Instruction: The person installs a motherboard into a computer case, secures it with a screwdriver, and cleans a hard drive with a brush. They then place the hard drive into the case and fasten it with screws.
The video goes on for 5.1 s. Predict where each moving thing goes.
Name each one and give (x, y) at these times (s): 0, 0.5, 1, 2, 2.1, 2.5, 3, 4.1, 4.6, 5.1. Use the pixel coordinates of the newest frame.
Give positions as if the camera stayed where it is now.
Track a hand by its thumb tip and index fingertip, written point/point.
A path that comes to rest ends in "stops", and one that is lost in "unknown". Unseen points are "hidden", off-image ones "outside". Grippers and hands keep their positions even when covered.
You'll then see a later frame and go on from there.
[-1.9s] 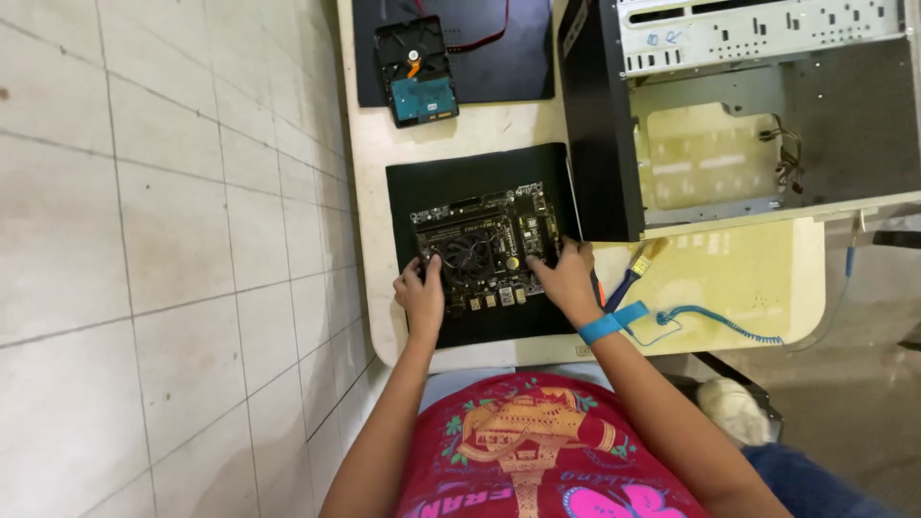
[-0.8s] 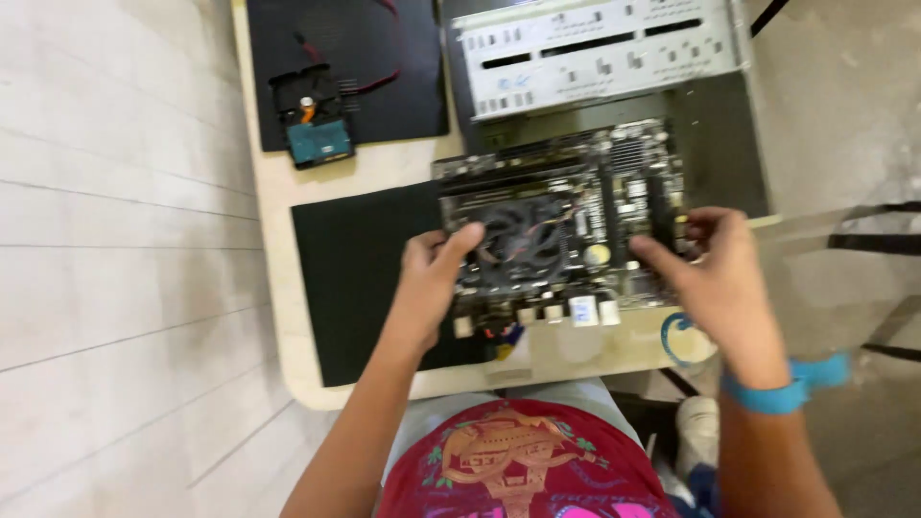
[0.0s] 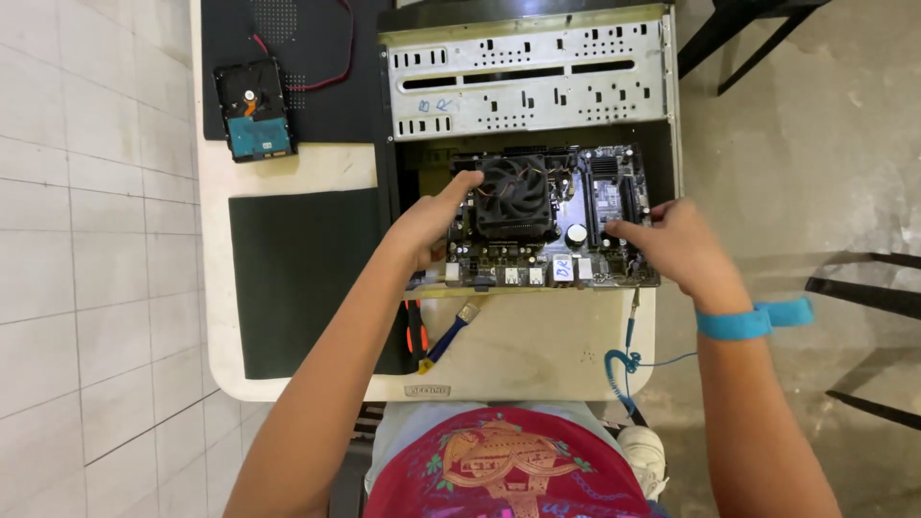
black motherboard with CPU fan: (547, 216) (526, 199) (526, 209) (525, 211) (523, 203) (527, 211) (526, 212) (530, 212) (532, 210) (526, 203)
left hand: (485, 172)/(445, 210) (477, 167)/(425, 196) (498, 181)/(451, 207) (501, 194)/(464, 215) (497, 188)/(459, 209) (500, 197)/(464, 211) (495, 189)/(476, 200) (473, 164)/(449, 200) (481, 160)/(451, 198) (485, 165)/(461, 206)
right hand: (609, 231)/(655, 229) (577, 210)/(615, 205) (573, 225)/(597, 230) (587, 206)/(601, 231) (583, 200)/(600, 223) (604, 217)/(610, 186) (623, 225)/(630, 229) (620, 216)/(627, 221) (620, 220)/(625, 210) (610, 176)/(628, 185)

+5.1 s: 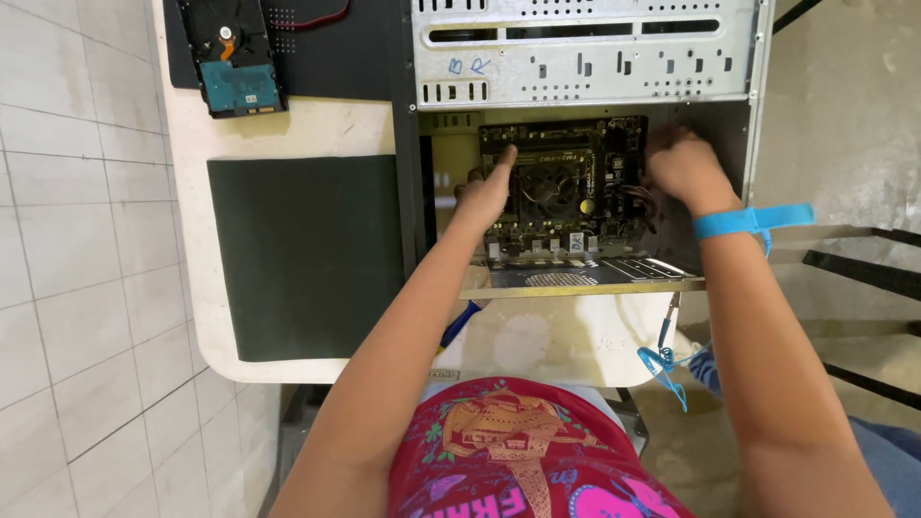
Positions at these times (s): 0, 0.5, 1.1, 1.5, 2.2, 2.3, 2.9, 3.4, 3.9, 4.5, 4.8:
black motherboard with CPU fan: (564, 187) (564, 190) (566, 200) (568, 202) (563, 208) (566, 205) (559, 201) stops
orange and black screwdriver: hidden hidden hidden hidden hidden hidden (409, 293) (406, 293) (483, 417) (497, 415) (495, 421)
small metal screw: hidden hidden hidden hidden hidden hidden hidden hidden hidden (424, 336) (395, 313)
left hand: (525, 143)/(483, 182) (519, 139)/(482, 169) (525, 140)/(491, 173) (489, 169)/(480, 187) (495, 205)/(489, 209) (493, 210)/(487, 208) (301, 272)/(311, 288) (376, 359)/(387, 325) (366, 335)/(372, 318) (419, 330)/(424, 329) (384, 319)/(394, 309)
right hand: (650, 152)/(666, 161) (643, 164)/(647, 157) (628, 170)/(643, 175) (639, 180)/(648, 194) (623, 179)/(643, 192) (626, 178)/(648, 194) (447, 375)/(462, 367) (424, 344)/(439, 341) (494, 453)/(517, 448) (508, 443)/(522, 435) (533, 445)/(531, 416)

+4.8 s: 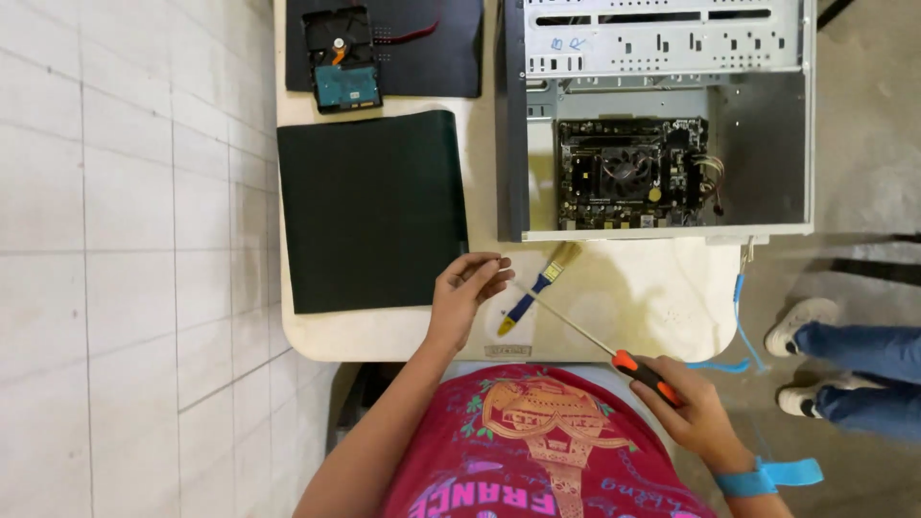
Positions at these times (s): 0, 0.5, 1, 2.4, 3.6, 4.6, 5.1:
orange and black screwdriver: (607, 351) (647, 342) (662, 344) (785, 273) (708, 65) (693, 35) (691, 36)
small metal screw: (502, 260) (533, 274) (543, 275) (654, 149) hidden hidden hidden
left hand: (493, 264)/(499, 258) (521, 270)/(526, 260) (533, 278)/(538, 267) (639, 198)/(649, 192) (544, 167)/(555, 116) (570, 180)/(544, 152) (573, 174)/(553, 150)
right hand: (636, 387)/(630, 361) (677, 375)/(672, 347) (691, 378)/(686, 344) (815, 341)/(840, 322) (727, 99)/(738, 83) (713, 63)/(727, 49) (707, 67)/(718, 53)

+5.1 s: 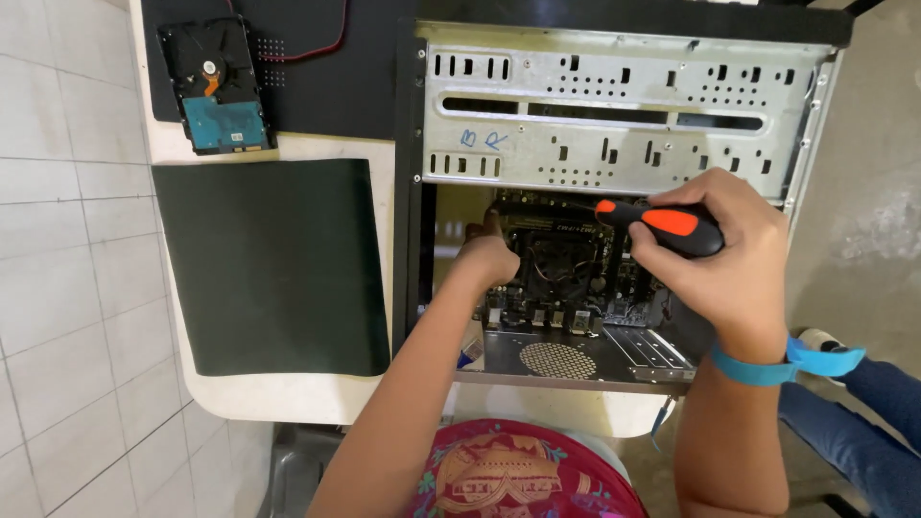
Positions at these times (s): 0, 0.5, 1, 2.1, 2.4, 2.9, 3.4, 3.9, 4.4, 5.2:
orange and black screwdriver: (616, 213) (615, 213) (611, 215) (609, 219) (610, 220) (623, 217) (624, 212) (737, 330) (736, 336) (724, 334)
left hand: (500, 258)/(489, 212) (489, 254)/(481, 229) (493, 258)/(484, 221) (486, 254)/(489, 217) (487, 261)/(493, 226) (496, 261)/(494, 236) (516, 264)/(482, 212) (526, 234)/(508, 201) (615, 268)/(590, 203) (610, 247)/(593, 253)
right hand: (644, 226)/(660, 215) (639, 220)/(654, 214) (634, 222)/(650, 217) (632, 226)/(649, 220) (631, 228)/(652, 219) (644, 229)/(672, 221) (644, 218)/(671, 215) (815, 373)/(837, 356) (819, 398)/(817, 380) (799, 388)/(794, 405)

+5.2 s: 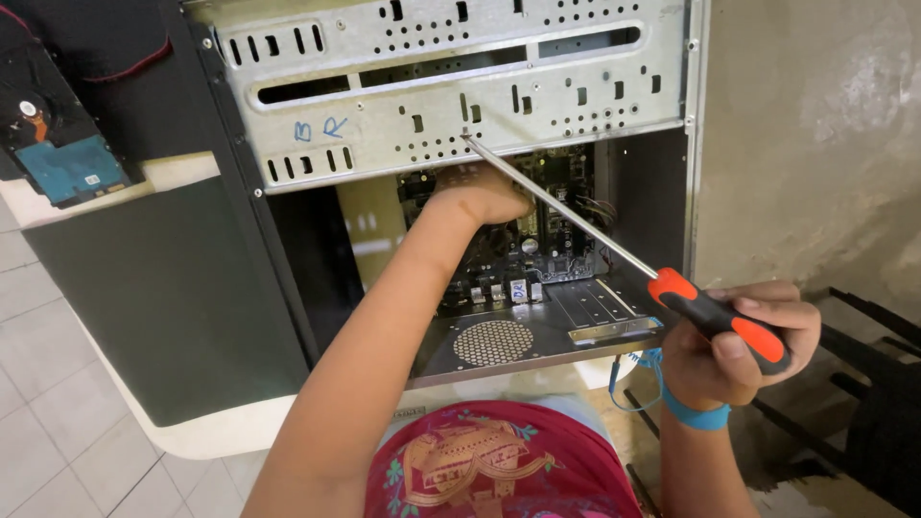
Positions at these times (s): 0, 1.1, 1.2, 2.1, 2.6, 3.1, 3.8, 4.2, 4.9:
orange and black screwdriver: (655, 278) (632, 269) (625, 272) (627, 236) (552, 112) stops
left hand: (528, 206)/(512, 217) (367, 217)/(376, 183) (376, 228)/(384, 171) (404, 222)/(394, 172) (402, 243)/(408, 181) (400, 221)/(399, 191) (402, 226)/(401, 198) (401, 227)/(397, 198) (426, 250)/(420, 238)
right hand: (728, 329)/(720, 351) (698, 321)/(724, 310) (688, 317)/(714, 307) (713, 280)/(723, 254) (620, 146)/(624, 102) (498, 296)/(468, 213) (498, 287)/(475, 213) (491, 284)/(471, 215) (506, 295)/(481, 207)

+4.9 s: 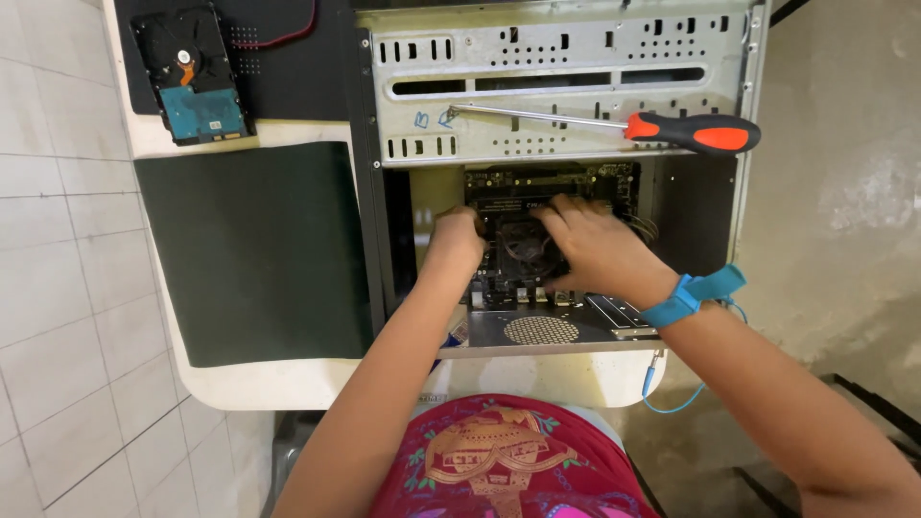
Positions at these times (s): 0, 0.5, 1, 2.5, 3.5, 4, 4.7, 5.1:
left hand: (478, 248)/(472, 239) (483, 240)/(485, 227) (485, 239)/(478, 229) (477, 230)/(455, 213) (481, 237)/(472, 225) (483, 235)/(479, 226) stops
right hand: (551, 293)/(539, 210) (561, 283)/(550, 213) (580, 246)/(575, 245) (608, 195)/(624, 170) (611, 183)/(639, 179) (609, 181)/(634, 180) (615, 180)/(641, 180) (609, 185)/(636, 179)

